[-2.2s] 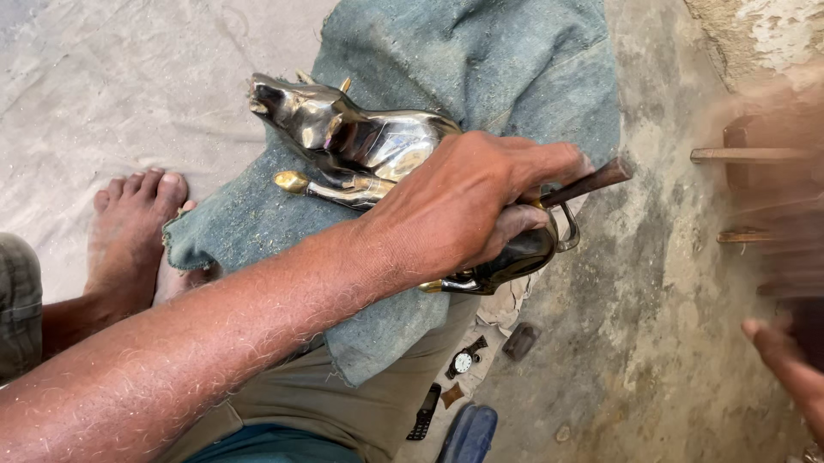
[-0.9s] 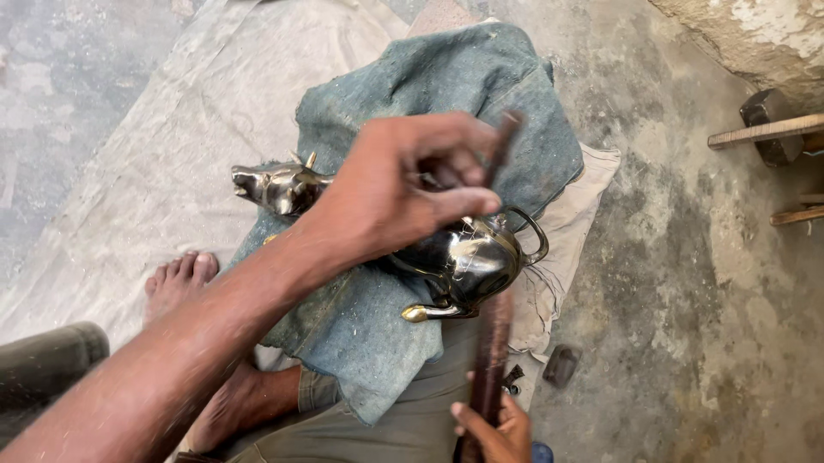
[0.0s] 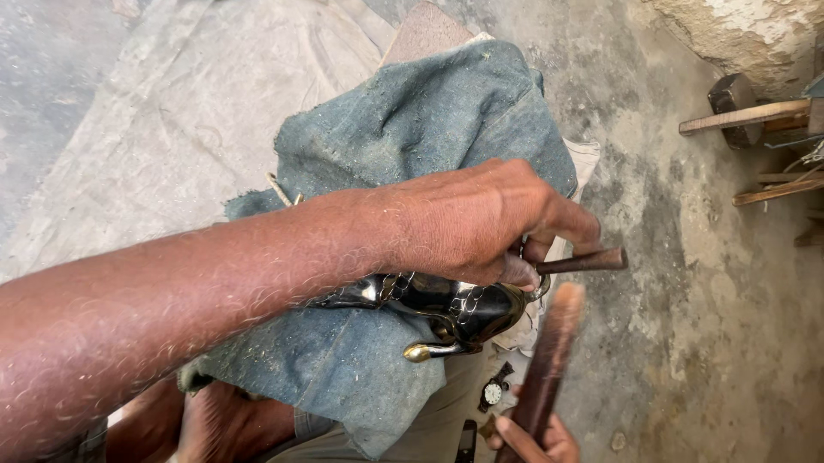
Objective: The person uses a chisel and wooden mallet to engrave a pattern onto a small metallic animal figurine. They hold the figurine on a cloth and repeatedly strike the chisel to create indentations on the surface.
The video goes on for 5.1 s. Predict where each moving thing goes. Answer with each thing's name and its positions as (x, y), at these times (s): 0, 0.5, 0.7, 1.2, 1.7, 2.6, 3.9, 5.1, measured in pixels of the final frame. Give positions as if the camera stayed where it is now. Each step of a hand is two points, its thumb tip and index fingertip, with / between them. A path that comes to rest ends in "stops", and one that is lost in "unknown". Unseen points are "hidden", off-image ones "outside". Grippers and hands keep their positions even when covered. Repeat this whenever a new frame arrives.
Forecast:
dark metal chisel: (573, 264) (578, 302) (576, 307) (576, 308) (576, 209) (480, 230) (488, 227) (503, 253)
wooden mallet stick: (543, 373) (806, 439) (728, 412) hidden hidden (601, 296) (636, 353) (683, 356)
left hand: (531, 287)/(600, 241) (529, 314)/(602, 295) (533, 314)/(618, 303) (526, 309)/(605, 296) (548, 237)/(582, 218) (457, 257)/(514, 217) (460, 249)/(516, 217) (484, 274)/(519, 230)
right hand: (504, 416)/(522, 394) (596, 450)/(623, 415) (612, 457)/(639, 422) outside/(650, 433) (622, 452)/(650, 414) (546, 383)/(581, 339) (543, 401)/(580, 380) (603, 364)/(638, 333)

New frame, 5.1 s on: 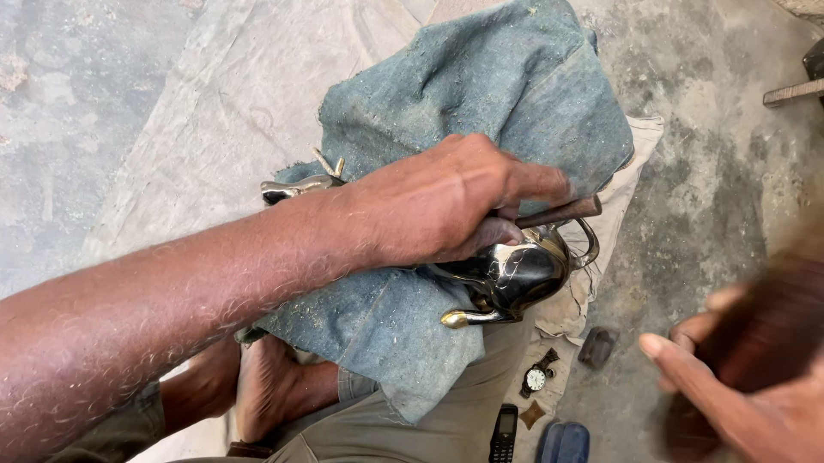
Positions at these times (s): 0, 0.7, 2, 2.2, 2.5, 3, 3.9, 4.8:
dark metal chisel: (547, 216) (553, 222) (524, 210) (505, 186) (495, 183) (536, 220) (559, 302) (561, 260)
wooden mallet stick: (760, 341) (759, 262) (754, 411) (751, 356) (782, 141) (685, 197) (706, 424) (698, 365)
left hand: (526, 238)/(566, 191) (538, 209)/(579, 201) (502, 241)/(525, 187) (502, 223)/(505, 174) (497, 227)/(483, 179) (514, 248)/(550, 195) (561, 263)/(597, 272) (529, 246)/(594, 242)
right hand: (660, 347)/(704, 314) (660, 339)/(701, 347) (760, 430)/(785, 359) (676, 374)/(691, 360) (710, 287)/(723, 304) (678, 302)/(719, 286) (562, 378)/(588, 385) (567, 378)/(608, 362)

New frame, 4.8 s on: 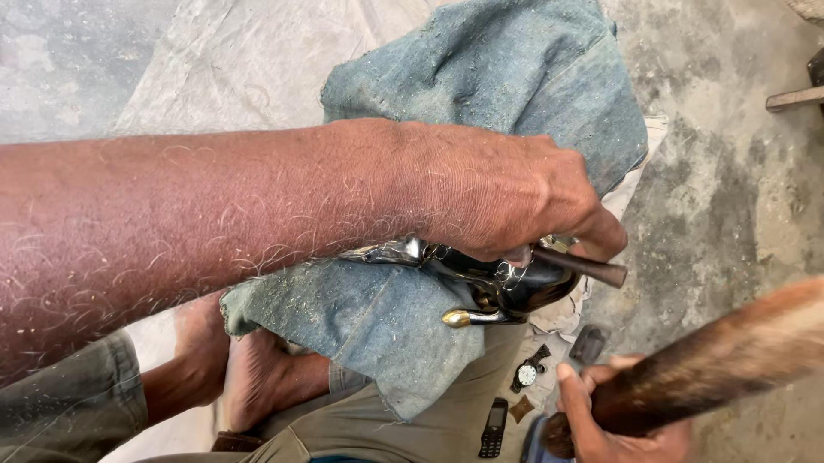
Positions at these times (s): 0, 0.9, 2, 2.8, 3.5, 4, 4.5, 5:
dark metal chisel: (569, 261) (556, 232) (499, 207) (584, 245) (578, 230) (532, 176) (500, 167) (511, 170)
wooden mallet stick: (695, 370) (702, 374) (782, 273) (733, 394) (720, 358) (779, 225) (802, 312) (709, 65)
left hand: (538, 246)/(604, 245) (535, 210)/(580, 208) (492, 241)/(500, 189) (539, 261)/(624, 228) (534, 185)/(613, 205) (516, 220)/(530, 164) (518, 204)/(494, 154) (524, 215)/(500, 166)
right hand: (563, 378)/(605, 363) (637, 343)/(714, 315) (690, 287)/(718, 273) (620, 386)/(625, 393) (636, 341)/(664, 339) (689, 271)/(716, 260) (722, 260)/(724, 241) (739, 164)/(701, 143)

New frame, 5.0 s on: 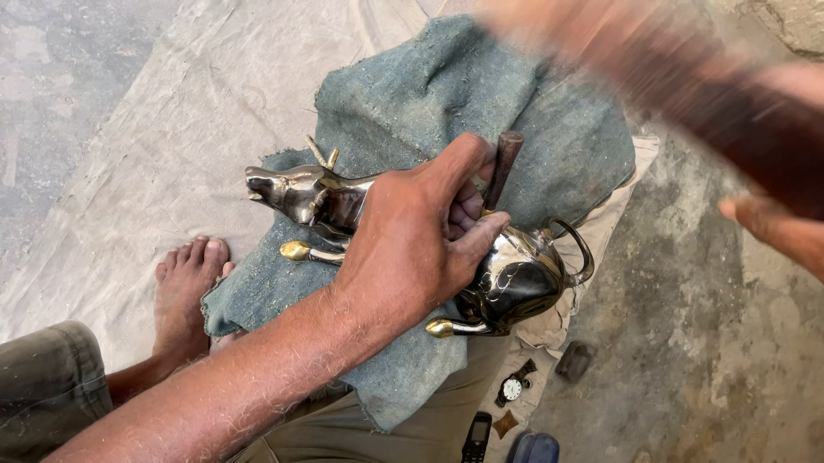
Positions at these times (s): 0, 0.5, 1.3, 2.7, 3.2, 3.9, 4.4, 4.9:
dark metal chisel: (498, 183) (510, 191) (566, 286) (476, 205) (542, 226) (569, 261) (563, 319) (560, 319)
wooden mallet stick: (695, 90) (745, 119) (647, 338) hidden (818, 185) (781, 435) (625, 383) (688, 453)
left hand: (509, 227)/(487, 178) (513, 233)/(507, 179) (555, 262)/(595, 274) (497, 239)/(458, 209) (528, 260)/(549, 203) (545, 232)/(590, 238) (584, 286)/(596, 301) (573, 285)/(598, 304)
right hand: (722, 187)/(686, 165) (704, 248)/(701, 220) (593, 370)/(627, 360) (748, 258)/(754, 243) (725, 295)/(757, 259) (712, 385)/(727, 388) (566, 398)/(588, 405) (572, 390)/(600, 392)

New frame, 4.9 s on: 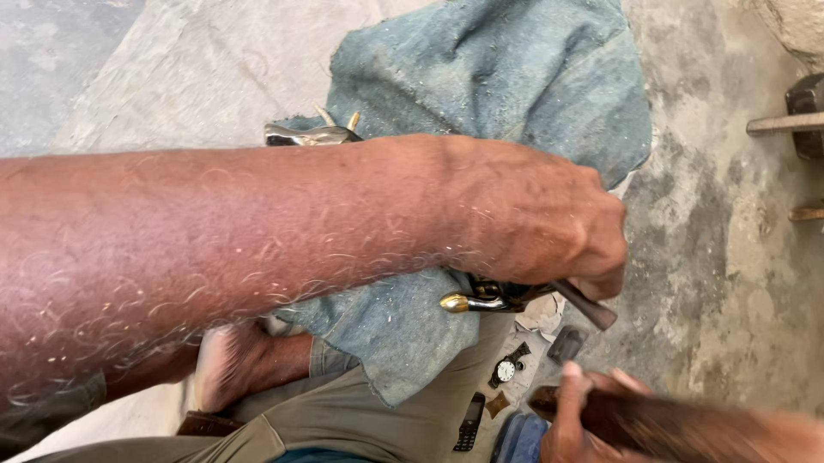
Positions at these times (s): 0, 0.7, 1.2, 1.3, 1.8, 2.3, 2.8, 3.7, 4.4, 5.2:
dark metal chisel: (577, 297) (513, 145) (516, 143) (521, 142) (581, 205) (584, 238) (582, 235) (542, 152) (522, 161) (538, 149)
wooden mallet stick: (682, 431) (784, 184) (710, 55) (793, 61) (711, 347) (688, 338) (685, 361) (675, 161) (745, 88) (715, 328)
left hand: (594, 262)/(615, 283) (520, 186)/(496, 139) (523, 192)/(502, 143) (525, 189)/(505, 140) (554, 227)/(611, 191) (553, 235)/(641, 226) (576, 221)/(615, 224) (518, 195)/(538, 132) (510, 200)/(523, 144) (516, 184)/(554, 117)
right hand: (571, 370)/(599, 373) (666, 292)/(713, 221) (698, 166)/(709, 127) (705, 169)/(716, 131) (634, 351)/(675, 332) (593, 372)/(613, 372) (592, 337)/(613, 333) (679, 258)/(695, 208) (688, 268)/(708, 226) (662, 304)/(699, 270)

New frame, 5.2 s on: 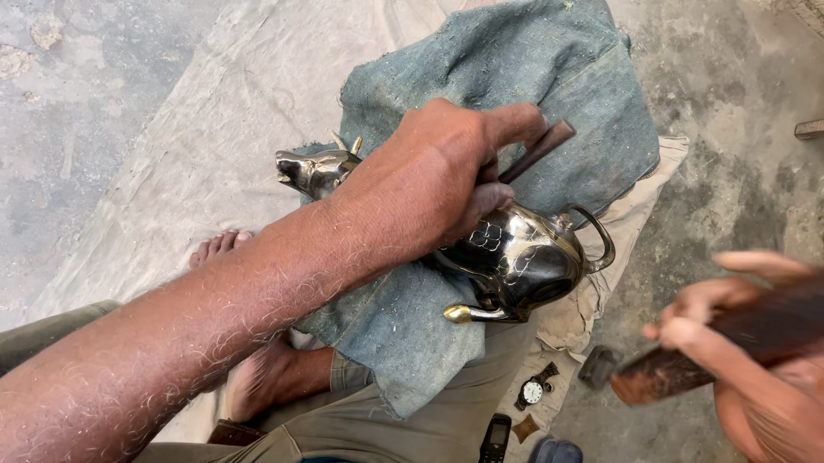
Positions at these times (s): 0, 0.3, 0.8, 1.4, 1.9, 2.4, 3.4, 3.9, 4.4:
dark metal chisel: (528, 159) (529, 163) (510, 176) (474, 197) (475, 202) (525, 160) (570, 224) (583, 248) (582, 285)
wooden mallet stick: (740, 341) (764, 178) (771, 157) (651, 179) (697, 205) (795, 127) outside (782, 333) (704, 387)
left hand: (509, 194)/(540, 129) (520, 202)/(550, 130) (493, 211)/(515, 153) (483, 223)/(473, 171) (483, 226)/(478, 175) (542, 199)/(514, 151) (562, 259)/(591, 198) (549, 247)/(601, 223) (579, 274)/(619, 277)
right hand: (681, 316)/(720, 279) (688, 298)/(716, 268) (698, 284)/(716, 253) (715, 286)/(725, 250) (754, 299)/(764, 262) (774, 268)/(797, 218) (779, 360)/(819, 351) (694, 415)/(729, 365) (620, 419)/(640, 425)

